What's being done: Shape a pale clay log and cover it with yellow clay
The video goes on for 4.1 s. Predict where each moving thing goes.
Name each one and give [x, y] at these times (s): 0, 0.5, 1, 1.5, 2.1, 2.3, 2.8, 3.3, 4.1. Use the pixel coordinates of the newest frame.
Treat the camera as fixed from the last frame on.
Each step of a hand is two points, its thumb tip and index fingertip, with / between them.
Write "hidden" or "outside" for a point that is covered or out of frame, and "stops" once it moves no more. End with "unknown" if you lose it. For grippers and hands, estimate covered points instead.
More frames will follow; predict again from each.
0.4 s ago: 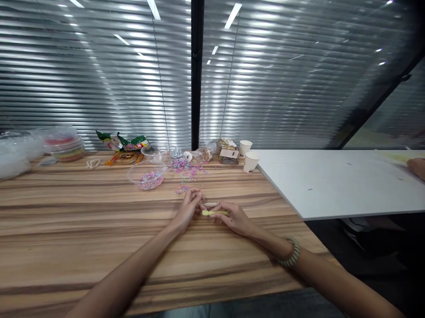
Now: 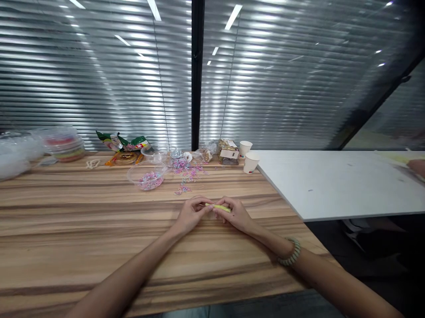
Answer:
yellow clay piece: [221, 208] [220, 205] [221, 196] [224, 199] [225, 200] [224, 201] [224, 200] [223, 202] [218, 196]
pinch of small pastel beads: hidden [182, 190] [184, 190] [194, 200] [212, 203] [212, 204] [198, 199] [200, 200] [204, 200]
left hand: [213, 207]/[214, 204] [214, 208]/[214, 210] [186, 192]/[186, 192] [192, 193]/[194, 194] [210, 205]/[213, 207] [211, 204]/[212, 206] [198, 195]/[198, 195] [211, 204]/[214, 204] [207, 199]/[206, 194]
right hand: [215, 209]/[215, 210] [220, 199]/[218, 206] [220, 197]/[219, 203] [217, 204]/[217, 201] [215, 204]/[212, 204] [214, 205]/[213, 205] [216, 204]/[216, 206] [215, 205]/[214, 209] [218, 200]/[215, 204]

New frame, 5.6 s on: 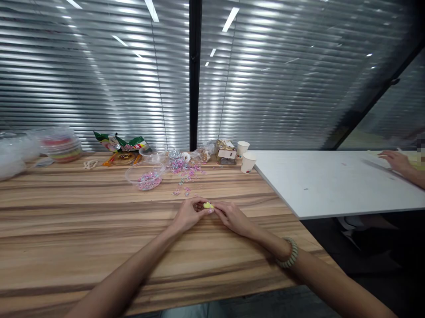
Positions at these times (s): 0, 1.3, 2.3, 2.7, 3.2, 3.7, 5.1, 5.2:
left hand: [212, 211]/[212, 205] [207, 199]/[210, 201] [208, 204]/[209, 204] [203, 197]/[202, 201] [201, 197]/[202, 201] [204, 200]/[205, 200] stops
right hand: [214, 210]/[209, 213] [217, 207]/[211, 209] [213, 209]/[206, 207] [214, 206]/[213, 214] [214, 207]/[210, 202] [216, 204]/[215, 202] stops

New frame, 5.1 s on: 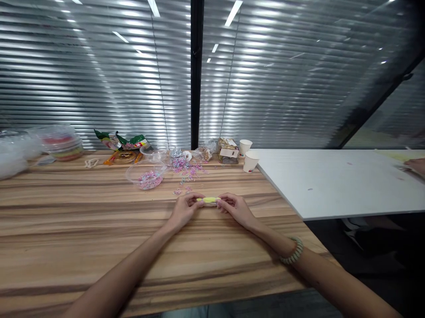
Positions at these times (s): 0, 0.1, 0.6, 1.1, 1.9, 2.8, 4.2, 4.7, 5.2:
yellow clay piece: [209, 200] [209, 201] [210, 201] [210, 203] [210, 202] [209, 203] [210, 203] [211, 216] [170, 231]
left hand: [205, 202]/[206, 199] [204, 202]/[205, 199] [205, 202]/[206, 201] [206, 203]/[205, 201] [202, 201]/[207, 199] [204, 206]/[209, 201] [207, 208]/[210, 200] [204, 219]/[208, 217] [163, 236]/[170, 227]
right hand: [219, 202]/[217, 202] [218, 203]/[216, 199] [217, 204]/[216, 200] [218, 204]/[216, 209] [217, 205]/[217, 209] [218, 204]/[219, 210] [219, 202]/[215, 201] [218, 201]/[216, 207] [213, 212]/[208, 210]

